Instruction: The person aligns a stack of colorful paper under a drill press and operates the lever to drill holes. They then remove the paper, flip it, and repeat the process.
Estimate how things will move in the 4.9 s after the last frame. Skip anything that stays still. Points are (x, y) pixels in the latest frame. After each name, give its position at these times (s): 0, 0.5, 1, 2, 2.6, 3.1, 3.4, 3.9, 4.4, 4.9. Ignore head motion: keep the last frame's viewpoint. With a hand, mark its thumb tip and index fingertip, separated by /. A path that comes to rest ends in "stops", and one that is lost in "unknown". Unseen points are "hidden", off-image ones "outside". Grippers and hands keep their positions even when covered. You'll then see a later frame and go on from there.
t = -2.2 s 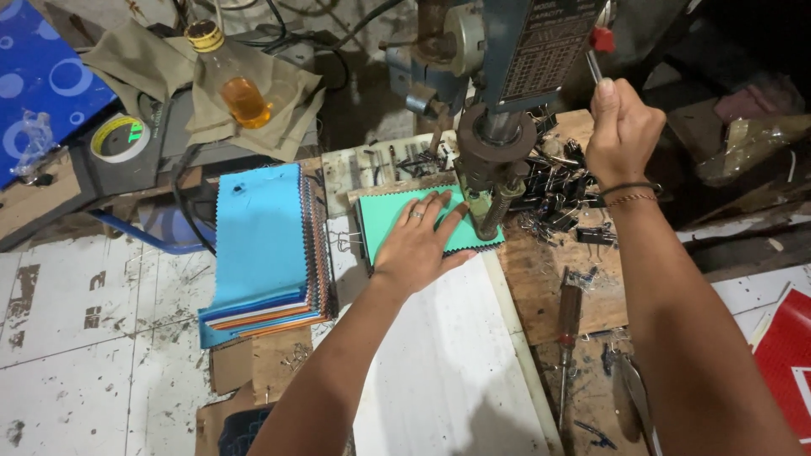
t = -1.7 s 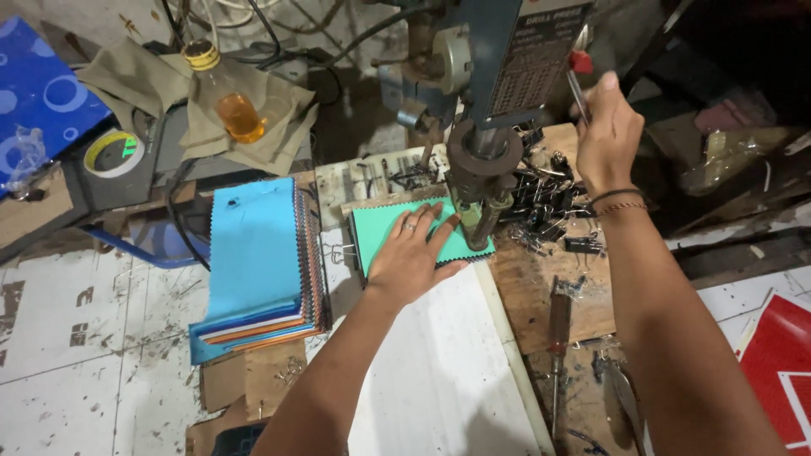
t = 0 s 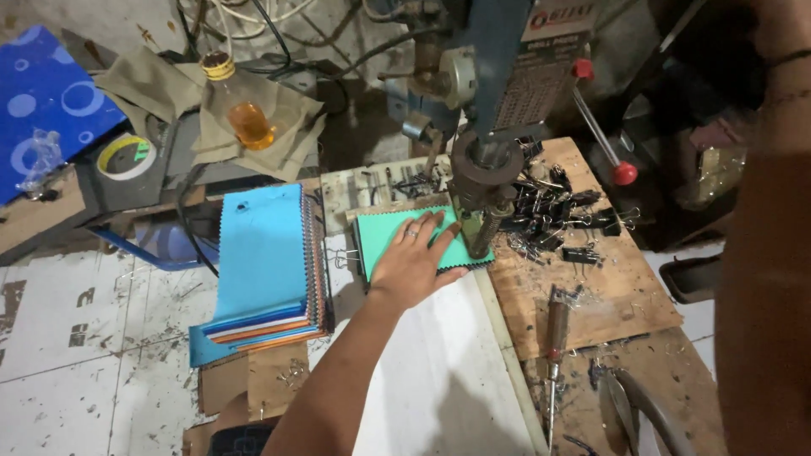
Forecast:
drill press feed lever with red knobs: hidden hidden hidden (578, 57) (577, 56) (576, 60) (578, 60) (567, 58) (580, 78) (586, 57)

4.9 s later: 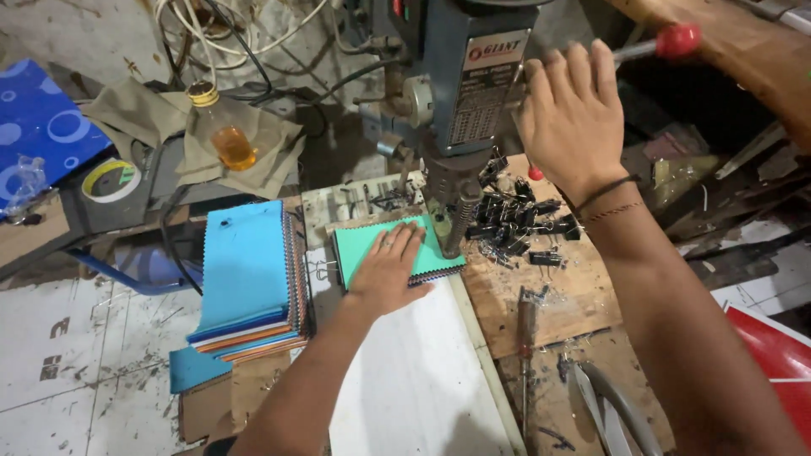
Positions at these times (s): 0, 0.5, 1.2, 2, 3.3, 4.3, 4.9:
clipped swatch stack with green and blue faces: (397, 252) (394, 253) (413, 321) (433, 432) (433, 442) (435, 441) (447, 430)
drill press feed lever with red knobs: (532, 84) (521, 100) stops
screwdriver with brown handle: (526, 351) (526, 351) (531, 363) (525, 359) hidden hidden (534, 394)
left hand: (434, 285)/(421, 230) (375, 286)/(384, 257) (428, 345)/(422, 337) (460, 373)/(423, 358) (446, 352)/(422, 338) (447, 365)/(422, 347) outside/(378, 416)
right hand: (531, 89)/(535, 67) (533, 158)/(532, 132) (512, 332)/(520, 308) (501, 339)/(514, 288) (454, 364)/(460, 350) (461, 352)/(459, 325) (453, 353)/(446, 330)

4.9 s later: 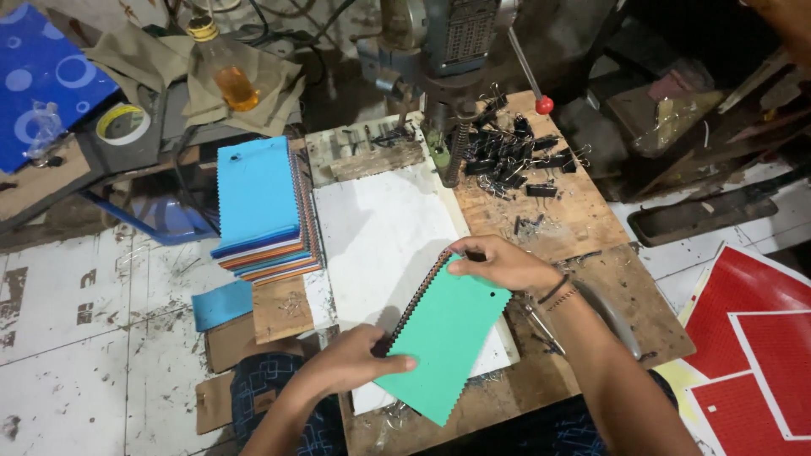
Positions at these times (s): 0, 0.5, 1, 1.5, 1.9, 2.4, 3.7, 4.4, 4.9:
clipped swatch stack with green and blue faces: (444, 336) (394, 296) (415, 306) (418, 315) (420, 318) (419, 319) (393, 304) (387, 315) (388, 316)
left hand: (416, 360)/(383, 330) (369, 367)/(348, 328) (448, 379)/(428, 348) (404, 362)/(396, 329) (411, 369)/(398, 333) (403, 416)/(407, 379) (339, 323)/(331, 331) (326, 323)/(315, 318) (329, 327)/(313, 319)
right hand: (448, 268)/(443, 254) (440, 281)/(425, 248) (480, 256)/(468, 239) (443, 323)/(454, 287) (445, 330)/(454, 293) (457, 381)/(448, 362) (456, 271)/(452, 261) (446, 280)/(440, 282) (426, 261)/(427, 246)

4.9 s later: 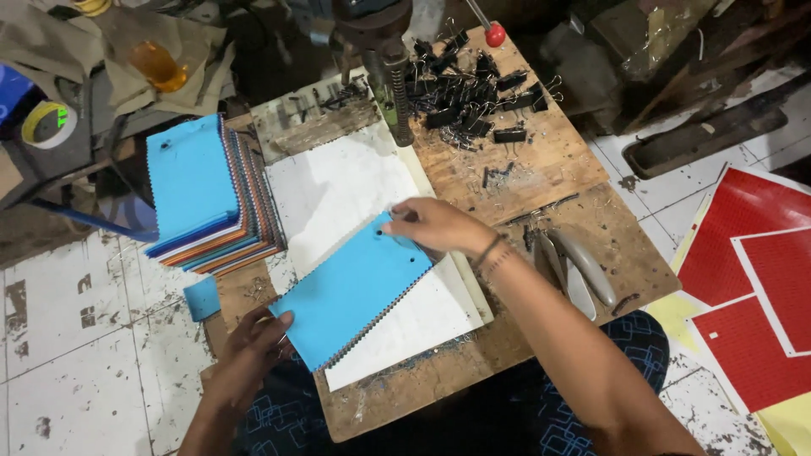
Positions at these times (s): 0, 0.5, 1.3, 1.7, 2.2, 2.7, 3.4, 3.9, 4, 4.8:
clipped swatch stack with green and blue faces: (352, 291) (349, 303) (381, 300) (375, 308) (377, 304) (369, 301) (368, 302) (367, 301) (366, 298) (359, 173)
left hand: (287, 312)/(278, 304) (278, 320)/(273, 296) (331, 368)/(347, 354) (345, 407)/(346, 369) (351, 381)/(342, 365) (324, 367)/(314, 348) (323, 368)/(314, 352) (322, 364)/(313, 352) (322, 363)/(313, 351) (325, 229)/(316, 212)
right hand: (382, 230)/(389, 212) (365, 255)/(371, 236) (459, 300)/(443, 288) (453, 296)/(450, 269) (442, 281)/(445, 268) (434, 279)/(435, 262) (436, 266)/(431, 248) (430, 263)/(429, 254) (430, 259)/(428, 248) (417, 134)/(417, 133)

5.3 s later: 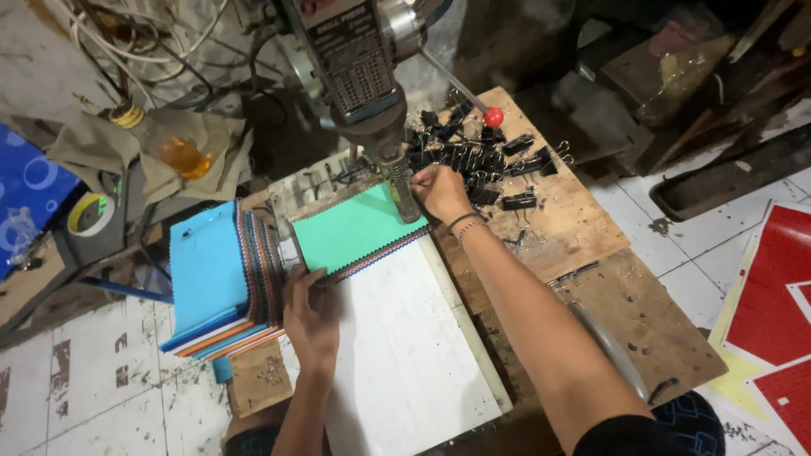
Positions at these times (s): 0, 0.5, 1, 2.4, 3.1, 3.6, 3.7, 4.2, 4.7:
right hand: (413, 187)/(413, 186) (415, 191)/(415, 183) (422, 219)/(427, 208) (427, 239)/(423, 224) stops

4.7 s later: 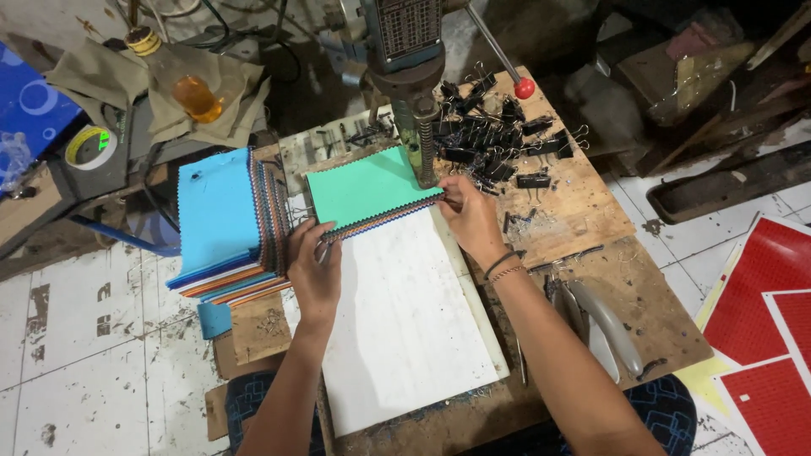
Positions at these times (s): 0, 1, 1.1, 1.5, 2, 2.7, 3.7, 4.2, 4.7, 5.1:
drill press feed lever with red knobs: (466, 5) (466, 5) (466, 5) (466, 5) (466, 5) outside outside outside stops
left hand: (339, 241)/(332, 224) (339, 241)/(333, 223) (338, 242)/(332, 222) (363, 240)/(353, 209) (403, 181)/(399, 163) (401, 177)/(398, 157) stops
right hand: (441, 207)/(440, 186) (437, 208)/(439, 184) (438, 205)/(439, 184) (436, 203)/(438, 185) (439, 205)/(441, 185) outside outside outside unknown

